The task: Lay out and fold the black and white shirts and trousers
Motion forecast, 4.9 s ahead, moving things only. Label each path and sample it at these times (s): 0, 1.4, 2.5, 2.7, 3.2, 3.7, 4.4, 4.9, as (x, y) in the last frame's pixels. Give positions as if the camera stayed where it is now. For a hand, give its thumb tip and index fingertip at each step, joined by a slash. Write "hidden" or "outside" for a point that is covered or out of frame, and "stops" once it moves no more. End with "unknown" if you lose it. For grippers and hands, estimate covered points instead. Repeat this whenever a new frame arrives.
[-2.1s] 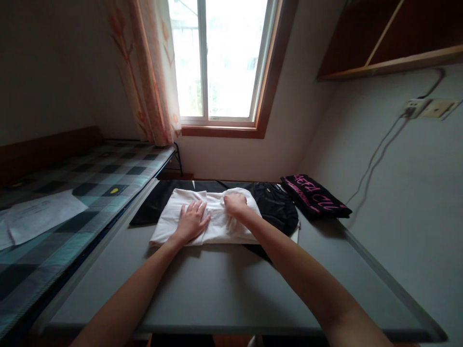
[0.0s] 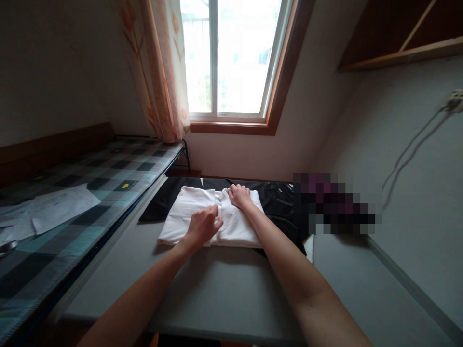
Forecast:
white shirt: (216, 217) (215, 217) (216, 216) (216, 215) (218, 217) (219, 217) (270, 217) (270, 220)
left hand: (220, 217)/(217, 217) (216, 228)/(210, 228) (222, 241)/(226, 241) (223, 241)/(222, 242) (233, 239)/(236, 215) (231, 230)/(235, 214) (231, 226)/(235, 214) (237, 257)/(246, 232)
right hand: (230, 191)/(230, 191) (216, 191)/(217, 192) (224, 188)/(225, 189) (222, 187)/(224, 188) (248, 186)/(250, 185) (248, 203)/(251, 201) (293, 200)/(296, 196) (297, 215)/(301, 208)

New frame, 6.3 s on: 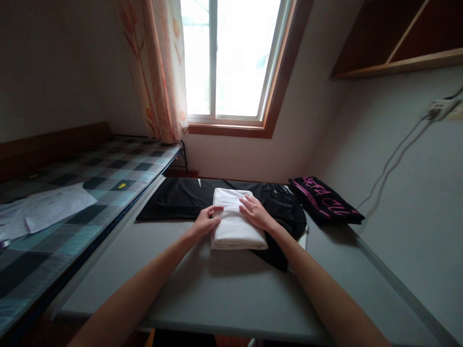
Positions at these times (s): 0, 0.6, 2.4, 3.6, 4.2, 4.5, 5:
white shirt: (236, 220) (236, 220) hidden (229, 200) (225, 203) (224, 206) (225, 209)
right hand: (240, 207)/(238, 200) (247, 206)/(244, 203) (257, 204)/(253, 202) (256, 216)/(253, 199) (255, 214)/(250, 210) (254, 220)/(249, 217) (248, 218)/(258, 226)

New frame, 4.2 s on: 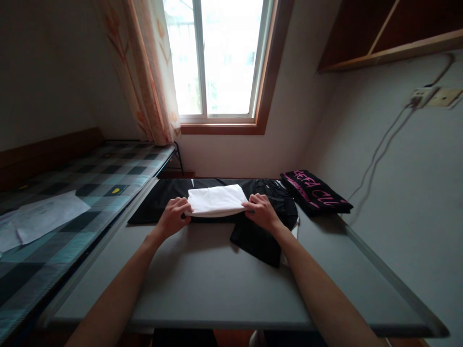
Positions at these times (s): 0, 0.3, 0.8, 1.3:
left hand: (188, 214)/(192, 214) (183, 220)/(188, 220) (193, 218)/(193, 219) (201, 217)/(206, 205)
right hand: (247, 210)/(242, 207) (245, 216)/(241, 213) (239, 214)/(250, 221) (220, 200)/(221, 202)

